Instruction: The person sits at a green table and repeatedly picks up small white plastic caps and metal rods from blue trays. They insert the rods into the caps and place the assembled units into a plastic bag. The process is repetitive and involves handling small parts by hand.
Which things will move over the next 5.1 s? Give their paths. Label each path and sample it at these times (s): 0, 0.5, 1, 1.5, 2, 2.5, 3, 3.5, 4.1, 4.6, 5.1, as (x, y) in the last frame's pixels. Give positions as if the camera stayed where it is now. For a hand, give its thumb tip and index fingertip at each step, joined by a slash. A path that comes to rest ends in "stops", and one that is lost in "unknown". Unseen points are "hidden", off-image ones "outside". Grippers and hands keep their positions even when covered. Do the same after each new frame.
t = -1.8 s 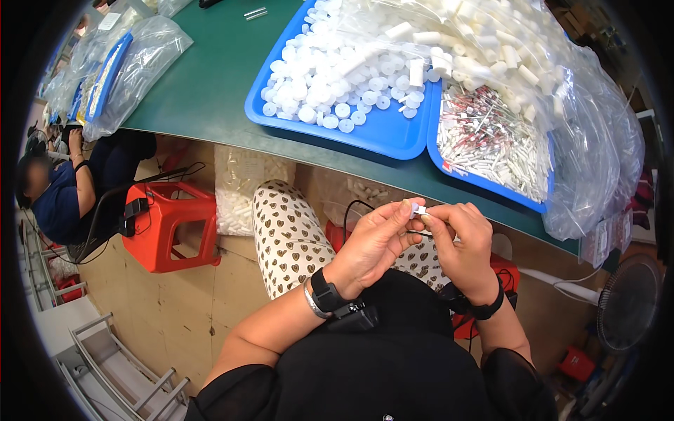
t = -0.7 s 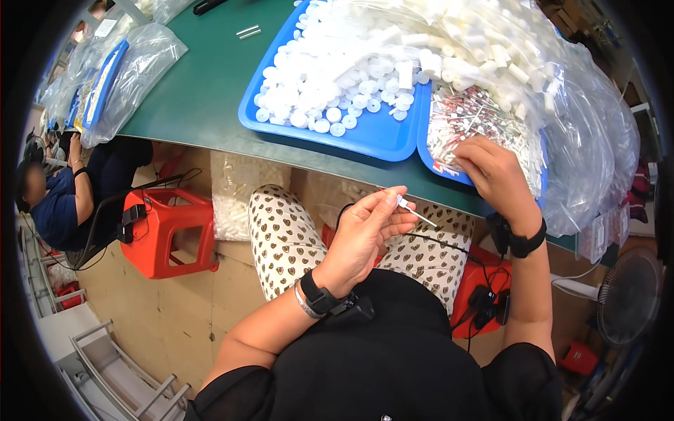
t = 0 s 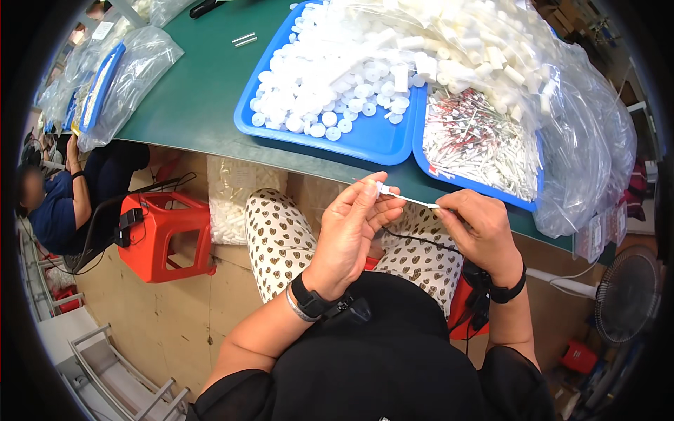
translucent round plastic cap: (378, 188) (398, 199) (351, 180) (337, 184) (376, 208) hidden hidden hidden hidden hidden hidden
thin white rod with red wires: (406, 199) (412, 202) (360, 182) (362, 198) (391, 229) (405, 238) (356, 214) (354, 223) (348, 212) (385, 209) hidden
white cylindrical sleeve: hidden hidden hidden hidden (398, 213) (385, 220) (338, 212) (337, 221) (331, 212) (358, 208) (396, 230)
small clear tube: (244, 40) (244, 40) (244, 40) (244, 40) (244, 40) (244, 40) (244, 40) (229, 60) (213, 86) (389, 211) hidden
left hand: (368, 185)/(383, 176) (389, 200)/(400, 182) (339, 180)/(357, 168) (320, 179)/(345, 171) (369, 209)/(383, 195) (370, 205)/(383, 193) (322, 194)/(328, 206) (320, 204)/(336, 210) (315, 197)/(332, 203) (356, 194)/(363, 195) (407, 234)/(415, 207)
right hand: (442, 211)/(446, 205) (422, 198)/(413, 214) (362, 188)/(376, 187) (350, 94)/(350, 83) (402, 202)/(384, 201) (394, 215)/(392, 208) (248, 79)/(247, 57) (254, 59)/(251, 50) (227, 88)/(225, 75) (395, 225)/(393, 204) (402, 235)/(398, 225)

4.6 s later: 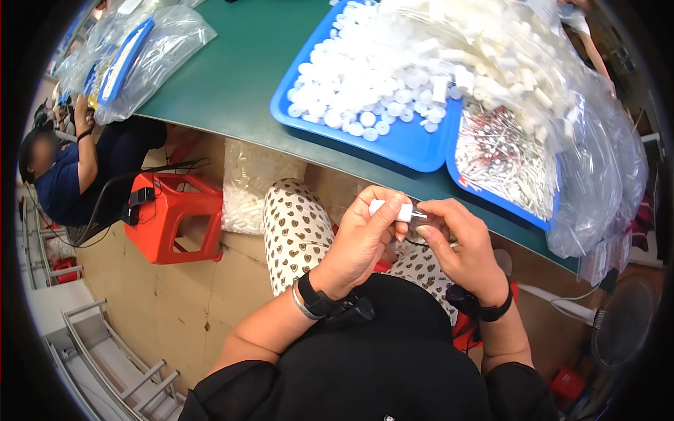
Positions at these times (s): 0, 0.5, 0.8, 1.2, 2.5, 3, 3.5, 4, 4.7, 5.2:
white cylindrical sleeve: (391, 210) (422, 236) (426, 233) (418, 239) (404, 230) (406, 225) hidden hidden hidden hidden
translucent round plastic cap: hidden hidden hidden hidden hidden hidden hidden hidden (434, 200) (421, 214)
thin white rod with red wires: hidden hidden hidden hidden hidden hidden hidden hidden (473, 209) (453, 216)
left hand: (391, 197)/(397, 198) (433, 241)/(443, 216) (421, 221)/(437, 201) (409, 222)/(430, 205) (382, 205)/(411, 204) (382, 228)/(397, 235) (416, 164)/(418, 151) (426, 135)/(430, 119) (426, 199)/(436, 191) (407, 210)/(421, 200)
right hand: (423, 231)/(424, 211) (427, 242)/(425, 231) (419, 240)/(420, 224) (415, 242)/(419, 230) (417, 217)/(395, 236) (402, 229)/(404, 217) (504, 178)/(505, 167) (504, 180)/(502, 171) (478, 219)/(485, 213) (464, 226)/(466, 220)

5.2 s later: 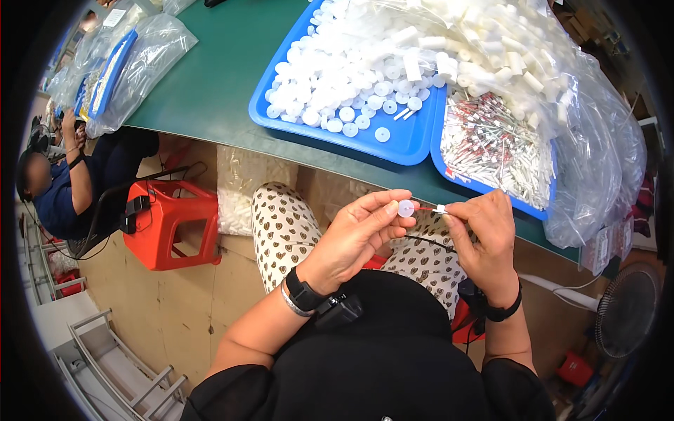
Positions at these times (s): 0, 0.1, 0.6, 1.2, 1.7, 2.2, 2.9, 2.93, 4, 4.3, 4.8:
translucent round plastic cap: (405, 208) (404, 207) (413, 211) (397, 201) (401, 205) (393, 190) (393, 185) (393, 185) (413, 204) (429, 200) (423, 214)
thin white rod with red wires: (439, 209) (437, 212) (424, 213) (418, 218) (420, 223) (418, 205) (418, 198) (418, 198) (430, 220) (446, 218) (433, 234)
white cylindrical sleeve: hidden hidden hidden hidden hidden hidden hidden hidden hidden (502, 170) (441, 219)
left hand: (389, 205)/(405, 194) (390, 204)/(404, 193) (403, 212)/(416, 202) (388, 198)/(403, 194) (393, 201)/(406, 196) (382, 187)/(397, 181) (384, 185)/(395, 174) (385, 186)/(396, 175) (401, 197)/(417, 192) (416, 197)/(434, 187) (412, 212)/(428, 203)
right hand: (451, 219)/(453, 213) (449, 220)/(452, 213) (432, 222)/(435, 218) (467, 190)/(469, 185) (462, 148)/(457, 143) (471, 178)/(472, 173) (447, 211)/(448, 201) (446, 211)/(447, 201) (524, 125)/(519, 110) (500, 179)/(501, 164) (448, 217)/(428, 209)

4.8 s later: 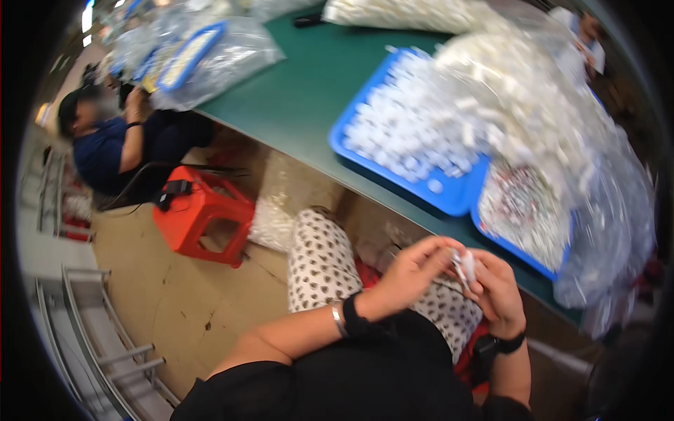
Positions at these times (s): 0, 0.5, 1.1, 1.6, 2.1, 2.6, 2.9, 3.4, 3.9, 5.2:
translucent round plastic cap: (456, 257) (441, 265) (446, 261) (437, 262) (432, 260) (426, 258) hidden hidden hidden hidden
thin white rod with red wires: (461, 275) (445, 285) (447, 291) (448, 297) (459, 275) (459, 262) hidden hidden hidden hidden
white cylindrical sleeve: (469, 265) (453, 275) (452, 271) (443, 277) (446, 268) (441, 259) (441, 279) (442, 268) (429, 263) (415, 280)
left hand: (448, 253)/(461, 249) (437, 257)/(446, 260) (442, 262)/(452, 255) (442, 268)/(446, 259) (441, 253)/(453, 260) (445, 256)/(448, 252) (453, 286)/(468, 260) (434, 251)/(456, 246) (417, 243)/(443, 244) (414, 260)/(431, 270)
right hand: (475, 263)/(459, 255) (457, 278)/(452, 270) (454, 281)/(458, 275) (543, 243)/(543, 239) (561, 238)/(567, 228) (453, 279)/(462, 262) (445, 286)/(446, 272) (440, 276)/(449, 260) (424, 271)/(431, 254) (419, 273)/(404, 276)

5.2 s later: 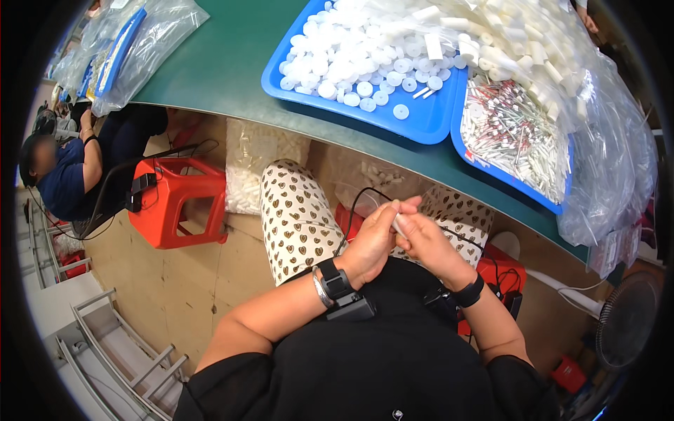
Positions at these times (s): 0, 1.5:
left hand: (394, 202)/(416, 210) (417, 101)/(415, 94)
right hand: (401, 216)/(386, 221) (509, 165)/(524, 156)

